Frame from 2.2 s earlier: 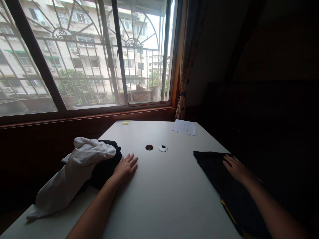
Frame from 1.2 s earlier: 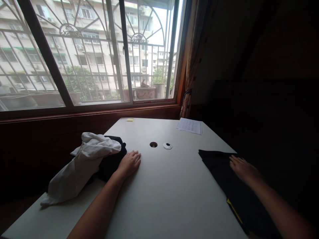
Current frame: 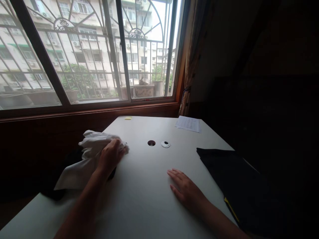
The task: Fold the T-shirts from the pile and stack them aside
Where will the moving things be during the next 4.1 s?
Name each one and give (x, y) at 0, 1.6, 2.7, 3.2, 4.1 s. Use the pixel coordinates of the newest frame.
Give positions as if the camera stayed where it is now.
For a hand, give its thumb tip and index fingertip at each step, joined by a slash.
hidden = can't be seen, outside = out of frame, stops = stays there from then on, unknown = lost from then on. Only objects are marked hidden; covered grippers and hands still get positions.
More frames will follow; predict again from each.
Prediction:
white T-shirt: (91, 159) (164, 178) (163, 178) (162, 180) (170, 186)
left hand: (124, 148)/(122, 146) (150, 164)/(151, 159) (105, 143)/(105, 140) (142, 167)/(145, 162) (141, 184)/(139, 184)
right hand: (173, 186)/(167, 173) (178, 186)/(175, 179) (255, 163)/(254, 159) (192, 176)/(191, 167) (248, 162)/(253, 151)

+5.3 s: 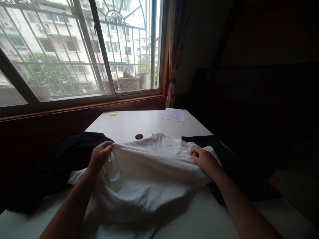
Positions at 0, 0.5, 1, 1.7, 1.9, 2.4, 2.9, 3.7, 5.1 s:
white T-shirt: (152, 174) (144, 173) (135, 170) (141, 173) (138, 174) (138, 179) (138, 177) (142, 166) hidden
left hand: (114, 146)/(115, 146) (108, 147)/(110, 144) (149, 165)/(152, 160) (141, 160)/(142, 156) (133, 152)/(133, 152) (148, 166)/(146, 154) (150, 172)/(152, 155) (151, 180)/(154, 166) unknown
right hand: (193, 155)/(191, 156) (198, 151)/(200, 147) (164, 185)/(154, 181) (172, 158)/(169, 157) (171, 159)/(167, 161) (162, 181)/(158, 182) (162, 190)/(153, 176) (158, 189)/(153, 166) unknown

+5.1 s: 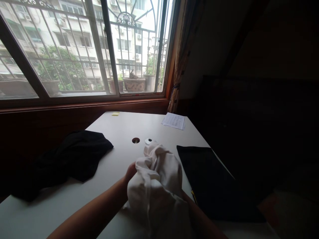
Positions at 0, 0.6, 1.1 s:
white T-shirt: hidden (148, 179) (152, 167)

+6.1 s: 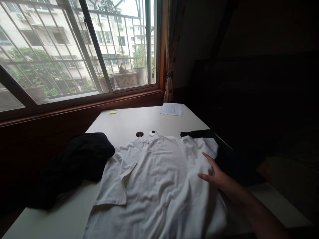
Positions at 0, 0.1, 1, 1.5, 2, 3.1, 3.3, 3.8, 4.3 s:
white T-shirt: (159, 186) (160, 186) (173, 184) (173, 183) (173, 182) (159, 184) stops
crumpled black T-shirt: (75, 165) (75, 165) (74, 164) (78, 157) (95, 140) stops
right hand: (200, 171)/(204, 152) (202, 174)/(203, 154) (216, 170)/(214, 156) (224, 168)/(225, 153) (197, 146)/(196, 138) (199, 144)/(195, 137) (193, 140)/(191, 137) (198, 143)/(195, 140) (206, 143)/(212, 145)

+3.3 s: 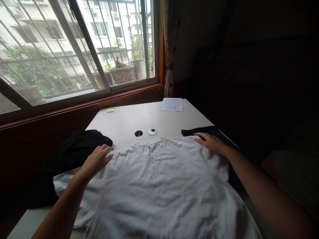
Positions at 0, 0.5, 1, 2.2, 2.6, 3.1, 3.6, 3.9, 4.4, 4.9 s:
left hand: (112, 155)/(114, 151) (126, 152)/(122, 151) (124, 150)/(121, 148) (120, 141)/(124, 139) (140, 149)/(136, 141) (140, 149)/(136, 140) (154, 142)/(158, 137) (157, 142)/(160, 136) (155, 143)/(159, 140) (159, 143)/(163, 140)
right hand: (196, 139)/(194, 136) (201, 142)/(198, 139) (210, 142)/(217, 143) (158, 147)/(159, 138) (159, 149)/(159, 139) (163, 146)/(163, 137) (162, 147)/(160, 138) (162, 151)/(160, 141) (163, 149)/(162, 140) (165, 146)/(163, 139)

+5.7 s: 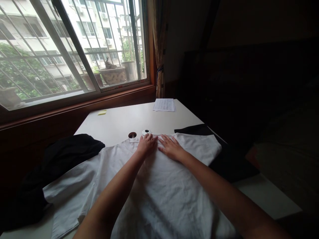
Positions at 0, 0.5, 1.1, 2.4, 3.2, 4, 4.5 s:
left hand: (156, 142)/(158, 136) (156, 142)/(159, 136) (178, 147)/(174, 137) (178, 150)/(183, 143) (168, 133)/(170, 132) (176, 137)/(172, 132) (176, 135)/(176, 129)
right hand: (159, 148)/(158, 138) (202, 137)/(203, 132) (215, 143)/(220, 146) (217, 135)/(218, 128) (201, 162)/(196, 158) (204, 175)/(201, 175) (207, 177)/(203, 176)

